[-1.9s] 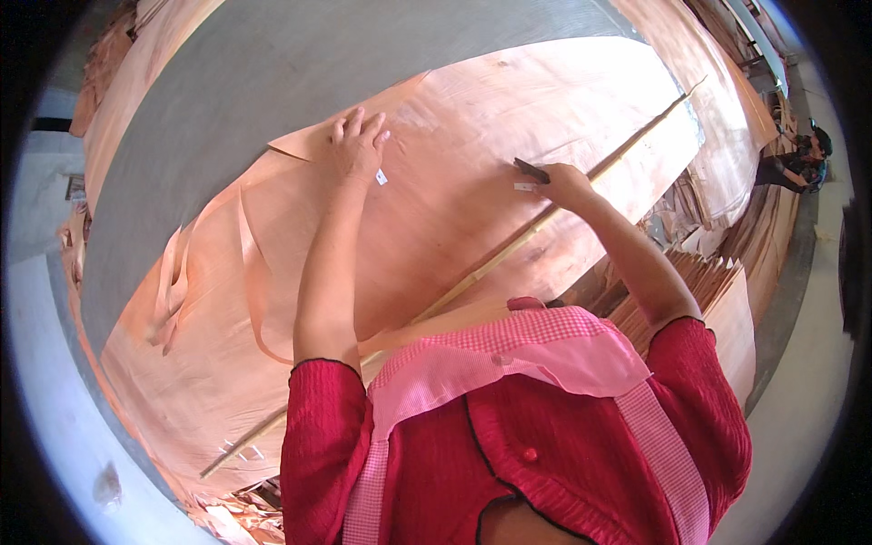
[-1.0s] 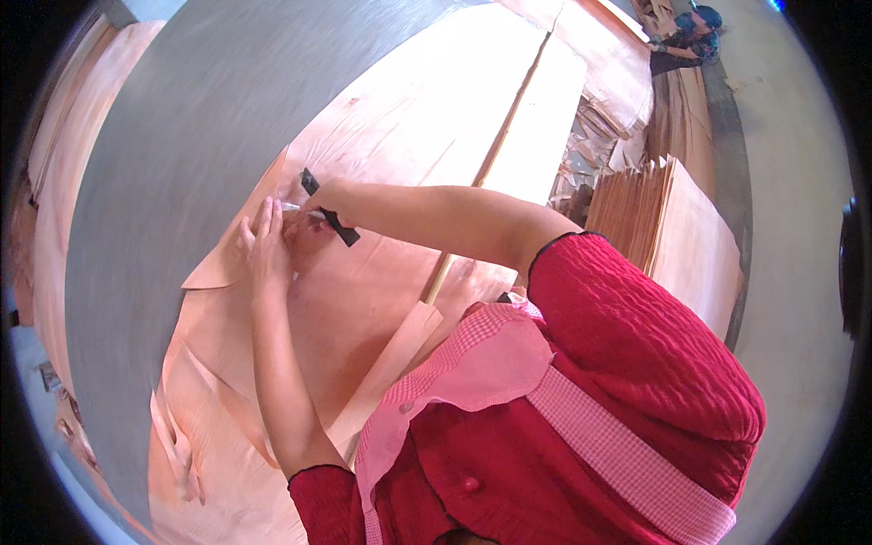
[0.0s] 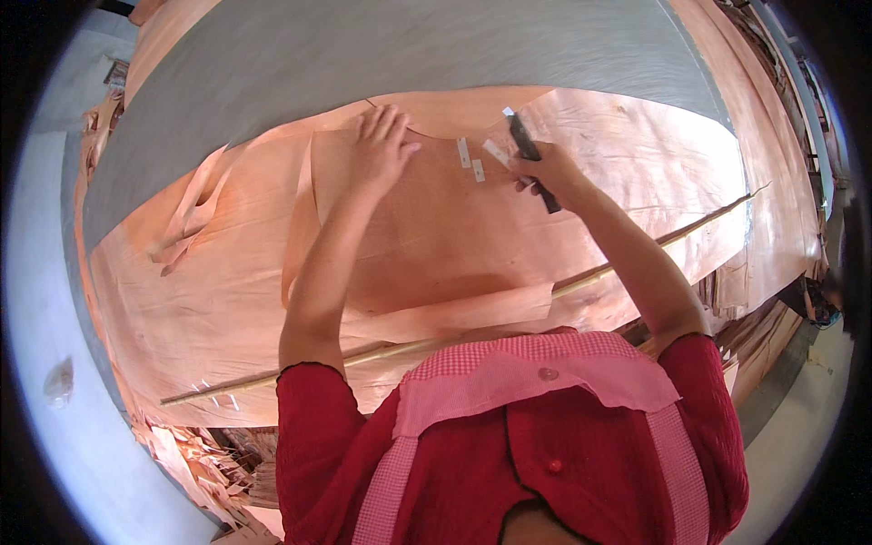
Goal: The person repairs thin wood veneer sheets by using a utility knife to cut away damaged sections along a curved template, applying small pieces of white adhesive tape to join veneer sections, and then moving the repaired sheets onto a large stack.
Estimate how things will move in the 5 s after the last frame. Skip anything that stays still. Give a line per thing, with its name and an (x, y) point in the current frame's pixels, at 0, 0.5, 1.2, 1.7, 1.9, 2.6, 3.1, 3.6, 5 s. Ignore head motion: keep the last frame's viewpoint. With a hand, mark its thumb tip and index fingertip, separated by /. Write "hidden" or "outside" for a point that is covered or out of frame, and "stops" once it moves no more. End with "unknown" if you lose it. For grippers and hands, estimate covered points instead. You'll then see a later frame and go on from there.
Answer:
black utility knife: (533, 161) (433, 140) (468, 153) (448, 155) (433, 126) (408, 118) (659, 283) (640, 279) (669, 232)
long bamboo stick: (559, 289) (559, 289) (559, 289) (559, 289) (559, 289) (559, 289) (559, 289) (561, 244) (630, 189)
long veneer patch piece: (456, 316) (456, 316) (456, 316) (456, 316) (456, 316) (456, 316) (456, 316) (526, 292) (649, 223)
short white tape strip: (497, 154) (405, 132) (437, 135) (419, 132) (419, 133) (395, 125) (377, 119) hidden hidden
left hand: (413, 142)/(405, 115) (400, 147)/(392, 107) (393, 142)/(393, 110) (407, 162)/(425, 137) (409, 165)/(423, 141) (380, 132)/(386, 108) (383, 152)/(375, 116) (510, 315)/(505, 302) (658, 234)/(660, 215)
right hand: (512, 164)/(516, 169) (409, 130)/(409, 140) (445, 144)/(446, 149) (423, 145)/(424, 151) (438, 156)/(444, 159) (388, 108)/(389, 118) (656, 261)/(653, 264) (638, 264)/(631, 264) (677, 241)/(671, 220)

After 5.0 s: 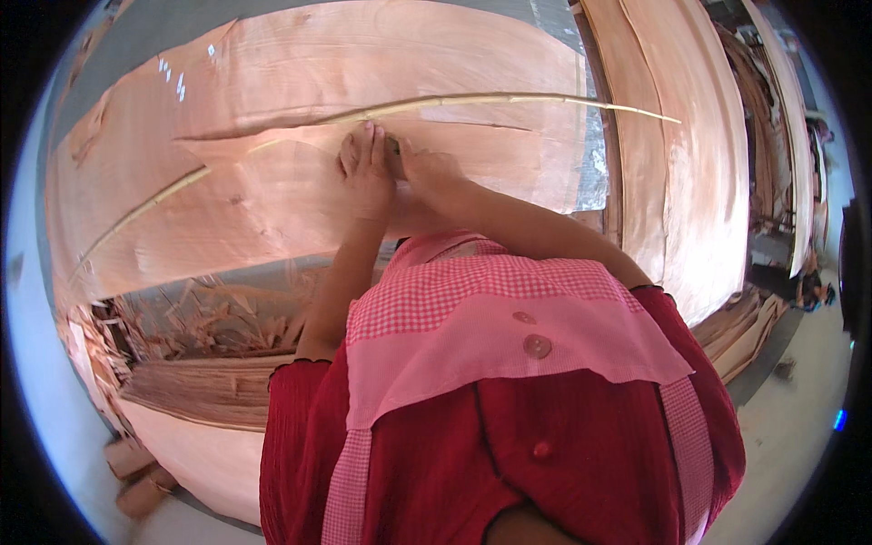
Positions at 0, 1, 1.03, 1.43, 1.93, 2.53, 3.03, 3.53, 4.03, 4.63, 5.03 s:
black utility knife: (395, 153) (529, 121) (529, 121) (466, 154) (382, 137) (426, 161) (450, 161) (502, 153) (425, 124) (435, 118) (490, 121)
long veneer patch piece: (375, 142) (398, 135) stops
left hand: (380, 155)/(376, 129) (401, 148)/(389, 130) (403, 148)/(393, 129) (379, 143)/(370, 122) (386, 145)/(365, 123) (413, 144)/(374, 121) (424, 149)/(417, 131) (432, 153)/(419, 138) (441, 151)/(427, 135) stops
right hand: (409, 166)/(403, 138) (531, 132)/(535, 124) (532, 130)/(536, 121) (481, 161)/(466, 143) (393, 146)/(395, 139) (452, 175)/(438, 155) (476, 160)/(454, 154) (524, 148)/(499, 144) (441, 122)/(413, 113) (461, 120)/(446, 110) (519, 130)/(494, 116)

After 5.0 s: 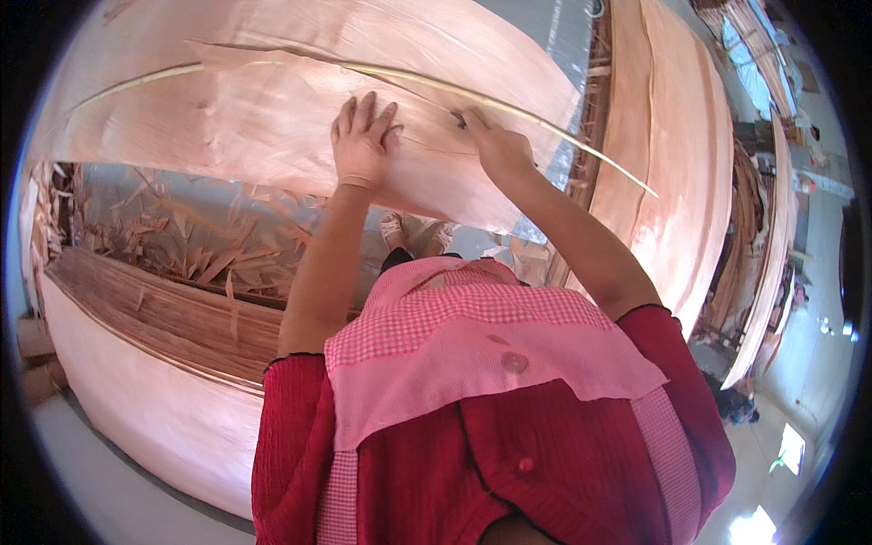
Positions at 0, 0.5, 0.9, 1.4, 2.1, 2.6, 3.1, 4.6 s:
black utility knife: (461, 120) (524, 142) (519, 134) (460, 114) (458, 111) (457, 112) (474, 140) (474, 140)
long bamboo stick: (381, 71) (381, 71) (381, 71) (381, 71) (381, 71) (381, 71) (386, 67) outside
long veneer patch piece: (381, 95) (381, 95) (381, 95) (349, 93) (249, 170) hidden hidden hidden
left hand: (396, 131)/(395, 109) (394, 128)/(395, 108) (399, 128)/(396, 107) (398, 127)/(391, 105) (161, 186)/(163, 179) (410, 144)/(414, 134) (402, 142)/(408, 136) (612, 107)/(611, 101)
right hand: (485, 138)/(467, 116) (520, 152)/(532, 140) (519, 144)/(527, 133) (452, 137)/(470, 123) (452, 139)/(467, 124) (453, 136)/(467, 123) (583, 158)/(592, 124) (525, 53)/(514, 47)

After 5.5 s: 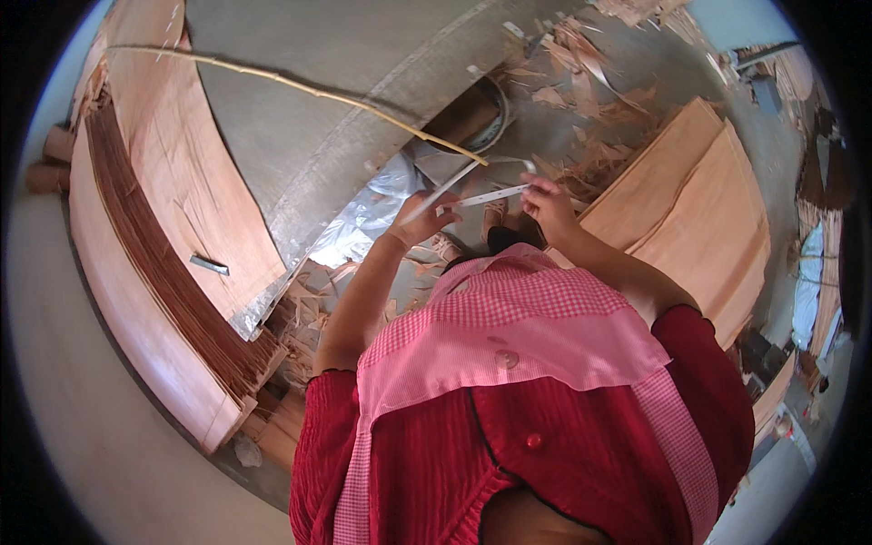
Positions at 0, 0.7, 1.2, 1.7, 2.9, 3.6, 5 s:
long white tape strip: (477, 199) (472, 184) (408, 179) (321, 380) (199, 295) (187, 233) hidden
left hand: (459, 218)/(457, 203) (466, 176)/(459, 180) (393, 206)/(384, 208) (336, 347)/(336, 341) (164, 234)/(163, 225) (191, 211)/(189, 198) (205, 336)/(208, 341)
right hand: (523, 198)/(518, 181) (483, 183)/(484, 175) (480, 162)/(467, 124) (365, 318)/(345, 296) (204, 303)/(207, 304) (186, 226)/(186, 231) (229, 329)/(219, 308)

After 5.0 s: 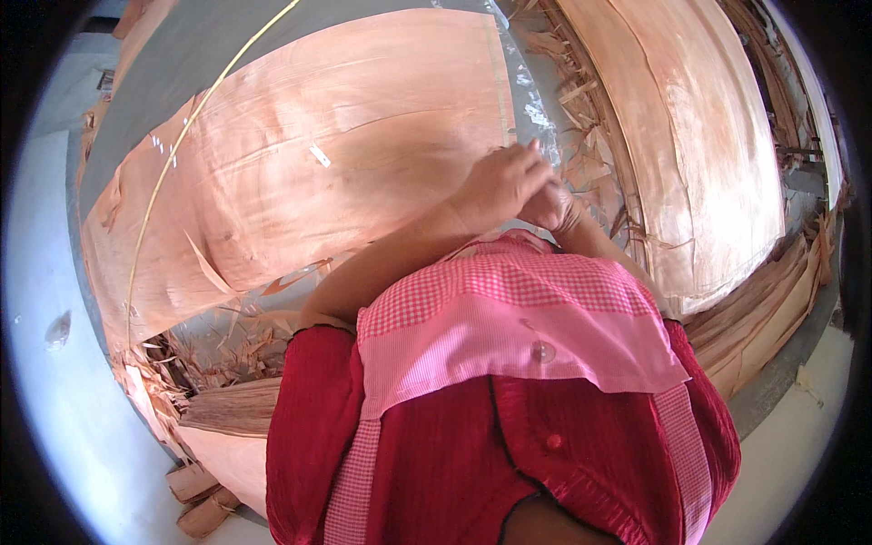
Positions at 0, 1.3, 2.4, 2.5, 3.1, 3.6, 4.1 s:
black utility knife: hidden (405, 159) (376, 120) (408, 111) (308, 241) (188, 273) (123, 171)
long white tape strip: hidden (414, 192) (404, 162) (395, 171) (339, 234) (220, 273) (128, 171)
pointed veneer scrap: (207, 264) (207, 264) (207, 264) (207, 264) (245, 365) hidden hidden
left hand: (528, 176)/(538, 166) (374, 170)/(374, 152) (374, 147)/(376, 130) (362, 146)/(364, 129) (269, 374)/(254, 374) (251, 382)/(247, 376) (172, 314)/(164, 304)
right hand: (533, 142)/(495, 159) (402, 175)/(405, 184) (400, 138)/(413, 141) (441, 125)/(451, 126) (324, 233)/(332, 236) (202, 271)/(208, 270) (125, 174)/(126, 168)

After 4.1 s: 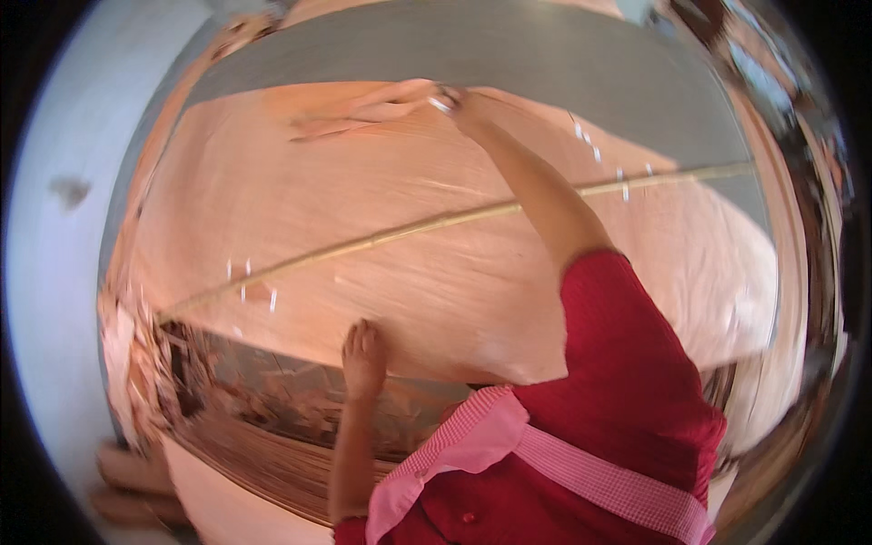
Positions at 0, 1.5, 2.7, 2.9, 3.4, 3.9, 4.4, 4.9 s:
black utility knife: (450, 98) (613, 254) (566, 120) (569, 119) (602, 137) (582, 134) (594, 145) (602, 149)
long bamboo stick: (456, 218) (532, 198) (563, 193) stops
long white tape strip: (441, 105) (604, 285) (562, 125) (564, 125) (610, 176) (585, 167) (581, 172) (584, 176)
small taped veneer sliver: hidden (583, 128) (566, 133) (567, 126) (568, 121) (572, 129) hidden hidden
left hand: (377, 352)/(368, 329) (451, 206)/(455, 192) (538, 140)/(545, 142) (536, 136)/(545, 134) (536, 133)/(545, 128) (543, 143)/(551, 141) (537, 172)/(533, 167) (557, 131)/(558, 124)
right hand: (436, 105)/(437, 99) (601, 240)/(595, 247) (563, 139)/(570, 141) (563, 139)/(569, 144) (584, 125)/(587, 134) (564, 136)/(566, 134) (576, 133)/(579, 133) (583, 139)/(587, 141)

